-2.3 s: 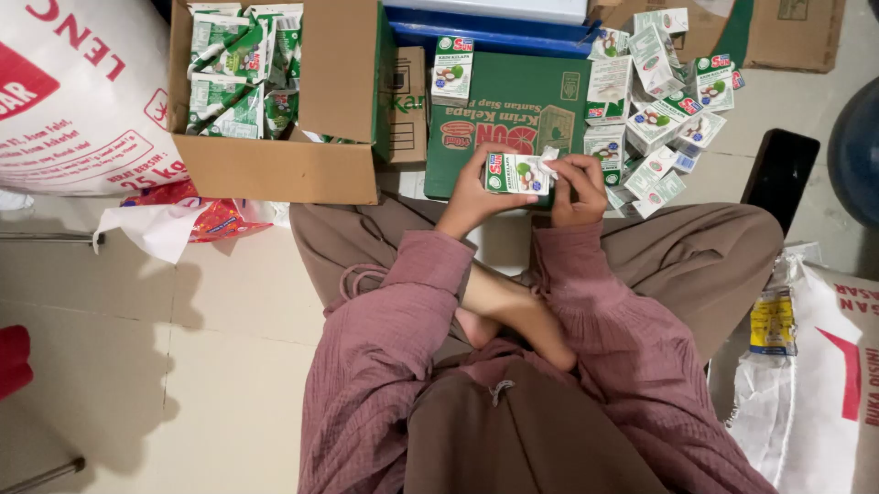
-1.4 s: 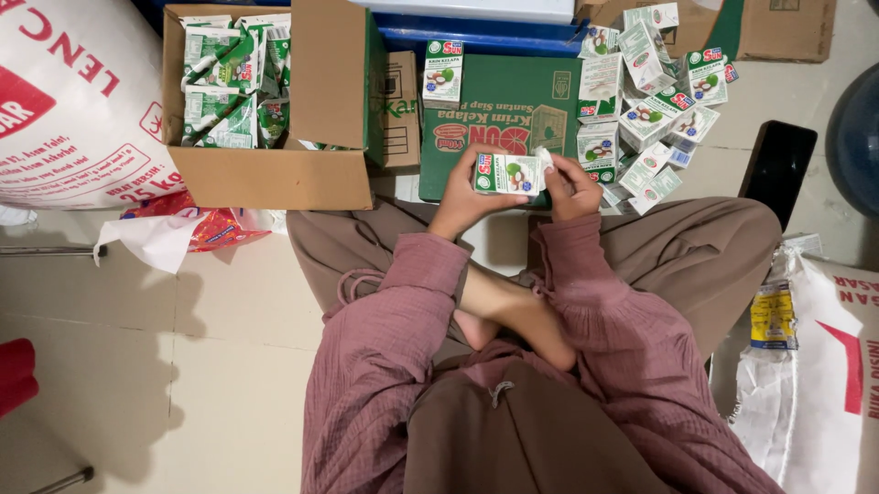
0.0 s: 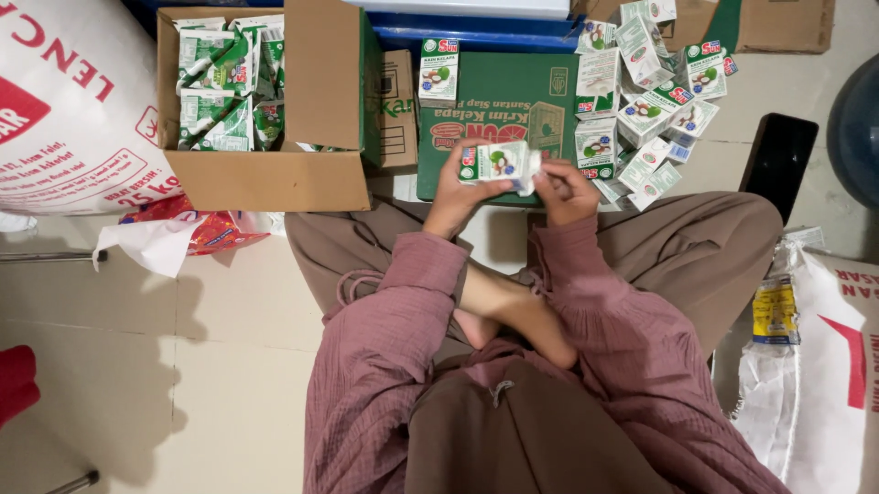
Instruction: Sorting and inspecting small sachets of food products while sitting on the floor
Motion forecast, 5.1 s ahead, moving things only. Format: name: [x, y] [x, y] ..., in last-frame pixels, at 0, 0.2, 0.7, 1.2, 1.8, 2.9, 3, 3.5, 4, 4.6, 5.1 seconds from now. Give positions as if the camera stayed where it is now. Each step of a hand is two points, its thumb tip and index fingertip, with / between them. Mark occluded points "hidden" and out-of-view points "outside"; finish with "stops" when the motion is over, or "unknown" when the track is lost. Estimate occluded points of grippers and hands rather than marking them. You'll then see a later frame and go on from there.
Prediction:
small green and white coconut cream carton: [494, 162] [493, 159] [497, 165] [507, 182] [494, 162] [492, 158] [493, 158] [493, 158] [497, 168] [493, 161] [500, 171]
left hand: [514, 187]/[489, 143] [509, 182]/[486, 141] [515, 189]/[494, 148] [516, 209]/[506, 163] [511, 185]/[487, 146] [514, 182]/[480, 144] [514, 182]/[481, 144] [512, 183]/[482, 142] [514, 193]/[492, 149] [509, 175]/[482, 128] [517, 187]/[501, 151]

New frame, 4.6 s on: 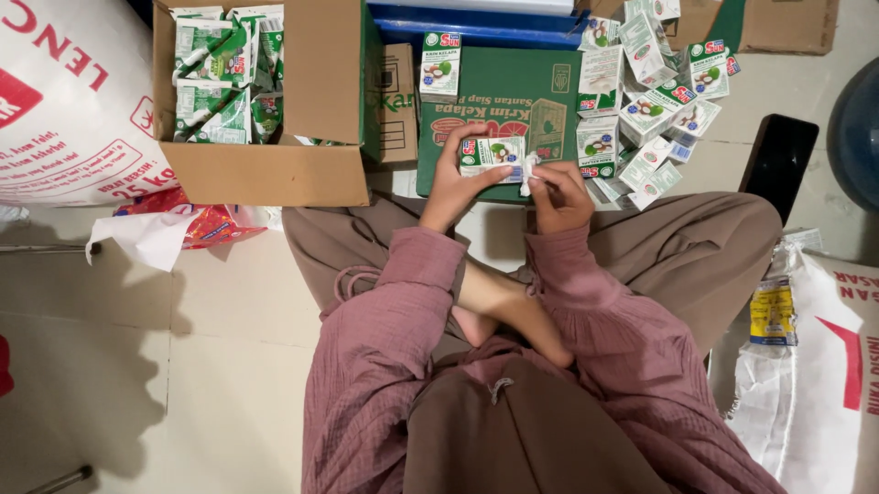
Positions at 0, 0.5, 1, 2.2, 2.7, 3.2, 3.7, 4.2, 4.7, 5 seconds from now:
small green and white coconut cream carton: [492, 156] [499, 167] [507, 163] [506, 170] [512, 173] [507, 165] [506, 170] [514, 172] stops
crumpled white tissue: [529, 172] [535, 153] [528, 151] [525, 178] [534, 159] [531, 149] [525, 163] [536, 155] [518, 181] [531, 163]
left hand: [508, 170]/[481, 123] [516, 183]/[500, 146] [517, 179]/[509, 144] [514, 186]/[510, 156] [518, 186]/[516, 159] [516, 179]/[509, 151] [514, 187]/[513, 157] [522, 189]/[517, 156] [514, 197]/[518, 153] [521, 193]/[523, 155]
right hand: [528, 178]/[530, 171] [535, 168]/[531, 153] [531, 163]/[521, 160] [531, 177]/[506, 184] [550, 167]/[528, 171] [546, 155]/[524, 156] [541, 172]/[518, 175] [550, 163]/[532, 163] [522, 179]/[499, 186] [543, 169]/[522, 181]

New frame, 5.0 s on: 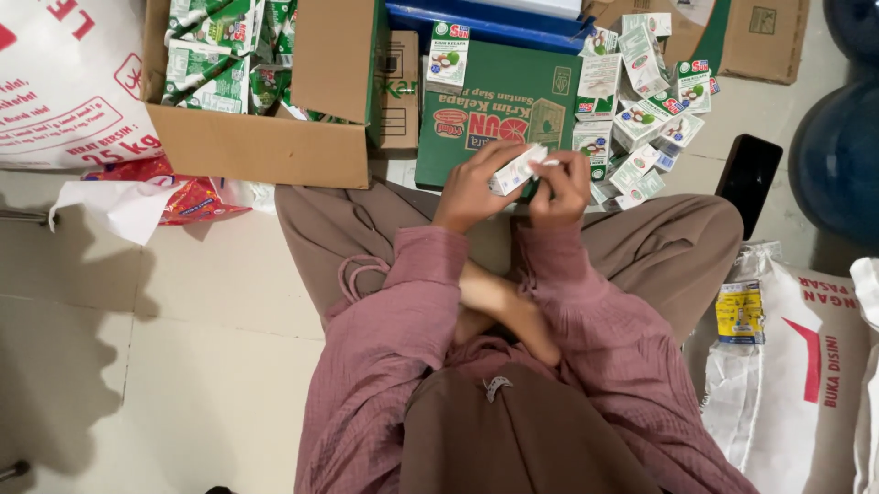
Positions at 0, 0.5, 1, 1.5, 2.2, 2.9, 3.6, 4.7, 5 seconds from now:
crumpled white tissue: [538, 156] [524, 174] [528, 178] [528, 175] [510, 177] [505, 175] [517, 182] [530, 151] [528, 157]
right hand: [550, 163]/[529, 173] [530, 171]/[506, 177] [533, 175]/[508, 185] [534, 175]/[505, 181] [526, 168]/[508, 164] [521, 164]/[503, 173] [529, 179]/[507, 188] [535, 157]/[530, 148] [530, 165]/[520, 161]

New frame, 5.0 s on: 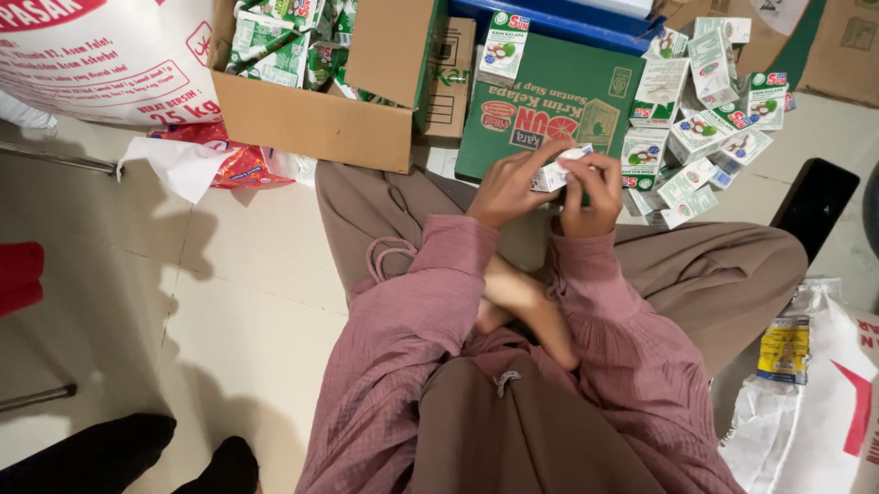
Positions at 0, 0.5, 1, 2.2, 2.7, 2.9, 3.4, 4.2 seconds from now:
crumpled white tissue: [570, 159] [576, 152] [584, 146] [582, 144] [585, 143] [557, 164] [554, 161] [597, 150]
left hand: [562, 190]/[571, 142] [562, 193]/[560, 120] [566, 186]/[555, 114] [558, 187]/[567, 130] [558, 187]/[570, 135] [554, 185]/[562, 128] [548, 184]/[553, 117] [570, 185]/[566, 124]
right hand: [571, 168]/[561, 163] [575, 162]/[572, 157] [579, 155]/[580, 150] [575, 157]/[578, 152] [578, 155]/[580, 152] [546, 177]/[549, 173] [547, 173]/[549, 172] [604, 156]/[595, 157]

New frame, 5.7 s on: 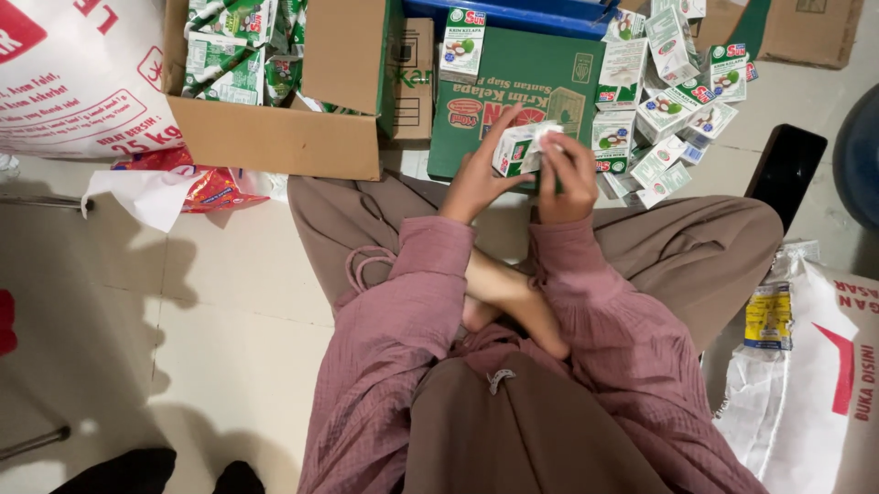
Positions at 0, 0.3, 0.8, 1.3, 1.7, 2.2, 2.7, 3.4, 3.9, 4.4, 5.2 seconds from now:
small green and white coconut cream carton: [519, 150] [521, 155] [523, 148] [519, 149] [518, 139] [510, 100] [503, 78] [495, 53] [497, 46] stops
crumpled white tissue: [547, 136] [531, 142] [529, 150] [534, 157] [565, 139] [565, 136] [564, 136] [563, 137] [564, 135] [576, 143] [586, 136]
small green and white coconut cream carton: [619, 73] [619, 73] [619, 73] [619, 73] [619, 73] [619, 73] [619, 73] [619, 73] [619, 73] [619, 73] [528, 138]
left hand: [541, 179]/[520, 102] [533, 179]/[522, 131] [530, 174]/[515, 129] [527, 173]/[511, 129] [530, 159]/[480, 108] [538, 121]/[490, 75] [524, 115]/[514, 92] [507, 92]/[501, 49] [495, 86]/[501, 42] [550, 101]/[541, 27] [489, 109]/[521, 121]
right hand: [546, 150]/[541, 140] [538, 153]/[523, 153] [545, 152]/[522, 154] [552, 163]/[530, 164] [576, 149]/[565, 139] [575, 149]/[564, 137] [571, 150]/[564, 136] [574, 149]/[565, 136] [575, 148]/[566, 135] [589, 151]/[578, 145] [601, 143]/[601, 130]

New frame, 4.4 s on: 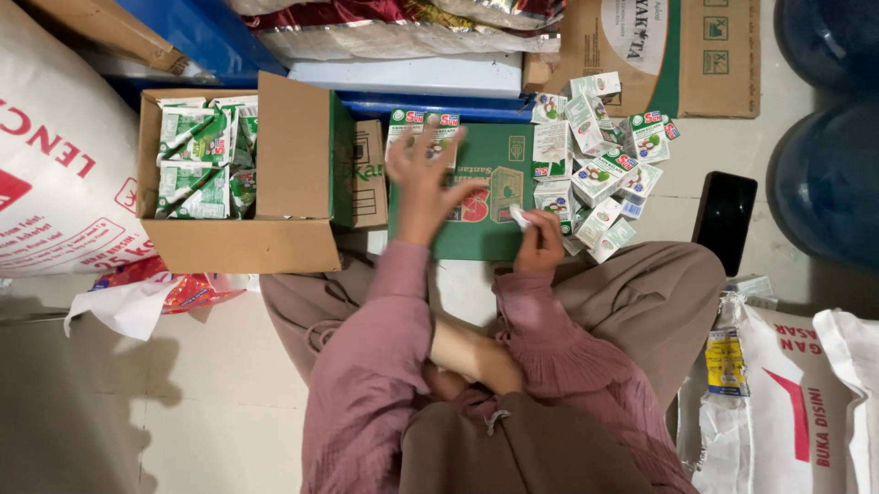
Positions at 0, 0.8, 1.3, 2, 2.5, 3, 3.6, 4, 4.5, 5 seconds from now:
crumpled white tissue: [519, 215] [528, 208] [482, 229] [476, 250] [452, 229] [463, 232] [459, 245] [458, 246] [467, 247] [485, 246]
small green and white coconut cream carton: [551, 148] [478, 212] [488, 225] [484, 223] [482, 224] [483, 225] [486, 223] [484, 222] [486, 226] [488, 230]
left hand: [487, 185]/[466, 128] [435, 196]/[471, 196] [458, 211]/[483, 201] [449, 205]/[481, 201] [439, 211]/[474, 208] [441, 209]/[479, 209] [451, 202]/[487, 205] [441, 201]/[485, 203] [438, 204]/[485, 206] [448, 203]/[484, 209]
right hand: [533, 221]/[521, 217] [542, 214]/[540, 202] [492, 237]/[482, 230] [481, 253]/[470, 244] [467, 229]/[449, 234] [482, 236]/[457, 236] [473, 248]/[453, 248] [477, 248]/[453, 251] [484, 245]/[460, 251] [502, 246]/[478, 251]

